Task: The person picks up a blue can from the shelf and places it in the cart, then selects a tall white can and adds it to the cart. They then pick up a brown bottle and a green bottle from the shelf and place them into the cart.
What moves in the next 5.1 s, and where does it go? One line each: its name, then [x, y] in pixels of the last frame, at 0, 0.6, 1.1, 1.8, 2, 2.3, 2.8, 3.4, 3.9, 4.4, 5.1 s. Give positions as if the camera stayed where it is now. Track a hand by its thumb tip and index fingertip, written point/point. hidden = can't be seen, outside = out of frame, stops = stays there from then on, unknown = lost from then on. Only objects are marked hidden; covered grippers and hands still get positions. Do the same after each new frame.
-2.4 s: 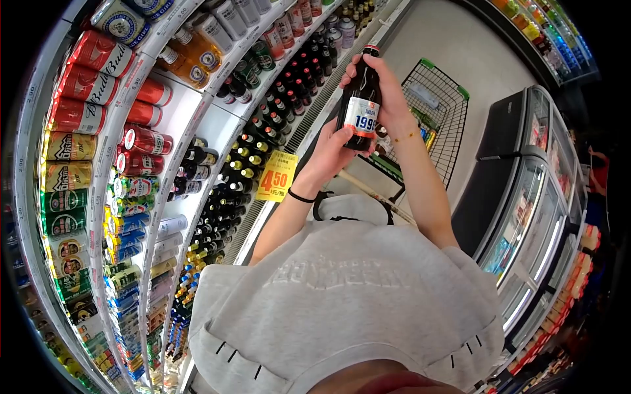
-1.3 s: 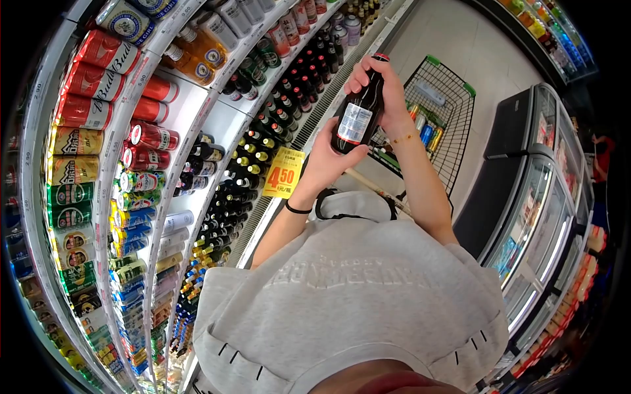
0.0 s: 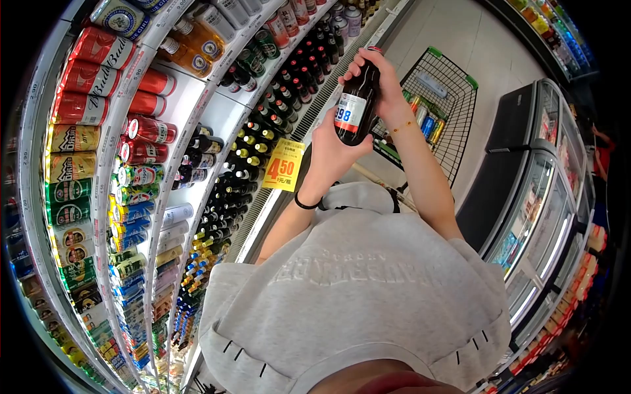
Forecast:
brown beer bottle with red cap and 1998 label: [356, 103] [359, 108] [354, 99] [412, 93] [434, 99] [442, 97] [430, 91] stops
left hand: [367, 139]/[351, 115] [371, 126]/[352, 93] [362, 131]/[341, 100] [389, 98]/[403, 79] [416, 100]/[426, 85] [429, 97]/[436, 89] [419, 88]/[425, 82] [418, 88]/[420, 83] [417, 88]/[421, 83] [416, 107]/[415, 107] [409, 121]/[408, 123]
right hand: [361, 51]/[364, 65] [346, 96]/[353, 102] [355, 58]/[362, 71] [435, 96]/[426, 94] [449, 102]/[444, 103] [455, 102]/[451, 102] [436, 96]/[439, 96] [432, 97]/[436, 97] [432, 97]/[436, 98] [438, 112]/[440, 109] [428, 120]/[427, 125]

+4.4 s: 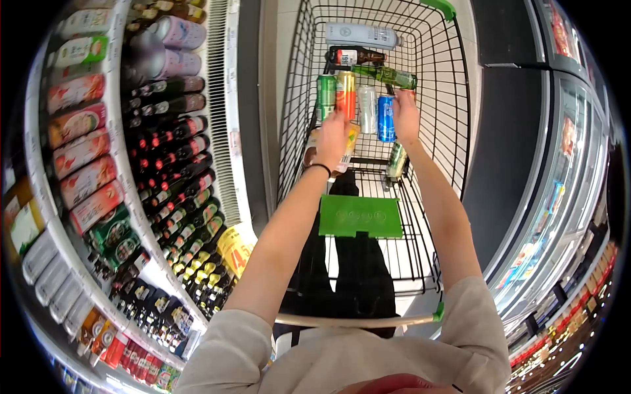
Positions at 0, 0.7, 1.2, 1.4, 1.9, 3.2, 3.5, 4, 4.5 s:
brown beer bottle with red cap and 1998 label: [354, 56] [354, 56] [354, 54] [353, 53] [373, 69] [165, 312] [157, 304] [154, 285] [154, 278]
left hand: [347, 121]/[345, 120] [344, 167]/[345, 166] [339, 59]/[334, 55] [343, 62]/[336, 54] [348, 52]/[348, 59] [171, 317]/[166, 312] [161, 322]/[157, 312] [151, 309]/[147, 296] [147, 306]/[144, 293]
right hand: [395, 99]/[395, 91] [381, 126]/[384, 129] [376, 57]/[385, 51] [373, 56]/[378, 52] [386, 79]/[388, 68] [169, 345]/[155, 339] [158, 328]/[147, 322] [148, 308]/[140, 299] [146, 301]/[137, 291]

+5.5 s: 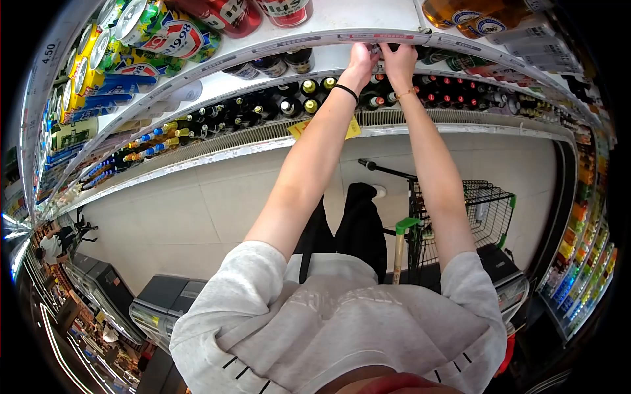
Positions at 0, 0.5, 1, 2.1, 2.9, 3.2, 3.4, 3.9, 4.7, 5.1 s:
brown beer bottle with red cap and 1998 label: [380, 53] [383, 50] [384, 48] [385, 41] [392, 43] [401, 48] stops
left hand: [361, 33]/[373, 33] [394, 54]/[384, 45] [395, 52]/[385, 41] [282, 178]/[283, 180] [399, 61]/[386, 41] [392, 66]/[381, 47] [403, 136]/[408, 124] [394, 256]/[403, 253] [397, 244]/[398, 237] [405, 239]/[406, 232]
right hand: [379, 37]/[396, 31] [393, 43]/[406, 40] [400, 46]/[411, 42] [414, 280]/[420, 277] [392, 284]/[403, 281] [391, 285]/[406, 284] [391, 289]/[407, 291] [390, 285]/[392, 287] [392, 283]/[393, 284] [399, 280]/[400, 281]

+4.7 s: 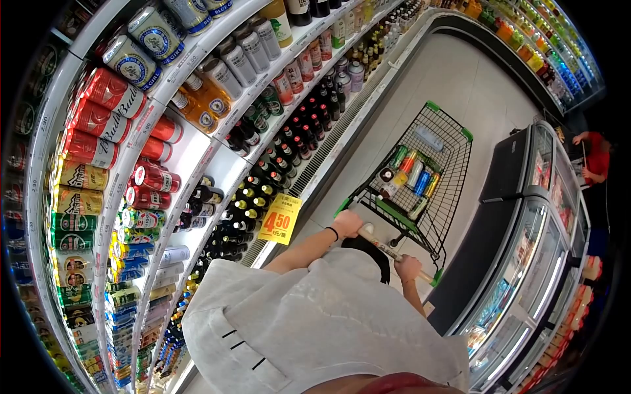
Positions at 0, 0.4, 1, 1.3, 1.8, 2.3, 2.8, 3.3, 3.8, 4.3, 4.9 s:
black wire shopping cart with green trim: [414, 179] [417, 174] [425, 161] [429, 155] [431, 146] [433, 136] [436, 131] [438, 127] [438, 123] [442, 116] [446, 102]
left hand: [353, 233]/[351, 229] [357, 225]/[354, 221] [371, 207]/[368, 204] [378, 195]/[374, 193] [384, 182]/[380, 180] [387, 169]/[385, 168] [392, 161]/[389, 158] [393, 160]/[390, 159] [396, 151]/[395, 150] [405, 146]/[402, 142] [413, 121]/[412, 120]
right hand: [398, 260]/[402, 261] [401, 253]/[405, 254] [415, 234]/[417, 234] [421, 224]/[424, 224] [426, 209]/[429, 210] [428, 198]/[433, 201] [433, 189]/[437, 191] [434, 186]/[439, 189] [435, 180]/[440, 184] [441, 169]/[445, 173] [449, 150]/[454, 153]

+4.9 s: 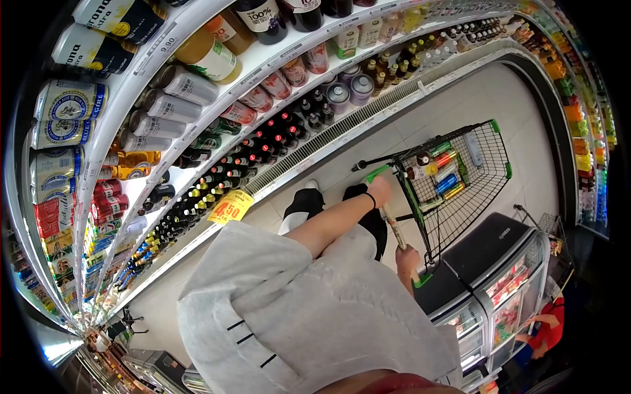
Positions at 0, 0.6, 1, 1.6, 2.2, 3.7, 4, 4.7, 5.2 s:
black wire shopping cart with green trim: [447, 179] [462, 166] [462, 162] [469, 163] stops
white and green coconut water bottle: [347, 41] [347, 41] [347, 41] [347, 41] [347, 41] [370, 58] [388, 81] [420, 120] [427, 117]
left hand: [377, 202]/[377, 198] [402, 183]/[402, 182] [407, 183]/[412, 176] [331, 133]/[337, 142] [324, 94]/[329, 94] [345, 58]/[362, 66] [360, 96]/[372, 98] [406, 138]/[415, 140] [420, 151]/[404, 126]
right hand: [401, 246]/[404, 252] [423, 228]/[427, 234] [435, 220]/[440, 217] [385, 121]/[395, 133] [350, 59]/[352, 55] [388, 42]/[391, 40] [411, 54]/[411, 60] [448, 88]/[432, 82] [465, 100]/[447, 90]

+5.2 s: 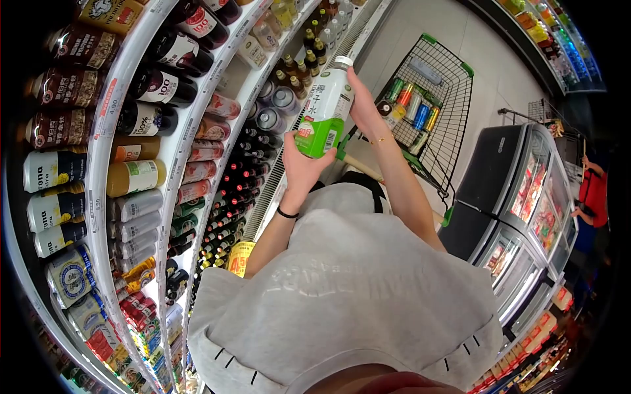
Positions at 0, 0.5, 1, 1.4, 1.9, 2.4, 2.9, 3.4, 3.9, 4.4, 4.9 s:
white and green coconut water bottle: [325, 111] [312, 119] [313, 123] [314, 130] [299, 118] [284, 130] [271, 134] [265, 140] [261, 143] [258, 148] [283, 130]
left hand: [333, 150]/[307, 136] [322, 163]/[280, 140] [327, 169]/[296, 155] [321, 172]/[288, 164] [308, 174]/[282, 144] [312, 191]/[283, 172] [298, 192]/[264, 189] [309, 191]/[262, 194] [294, 190]/[247, 194] [291, 194]/[257, 163] [286, 182]/[260, 148]
right hand: [351, 68]/[331, 70] [326, 73]/[310, 77] [329, 76]/[310, 77] [320, 92]/[310, 84] [298, 113]/[289, 71] [284, 93]/[269, 75] [272, 85]/[259, 85] [286, 83]/[251, 97] [274, 101]/[251, 108] [250, 163]/[240, 105] [291, 113]/[293, 88]

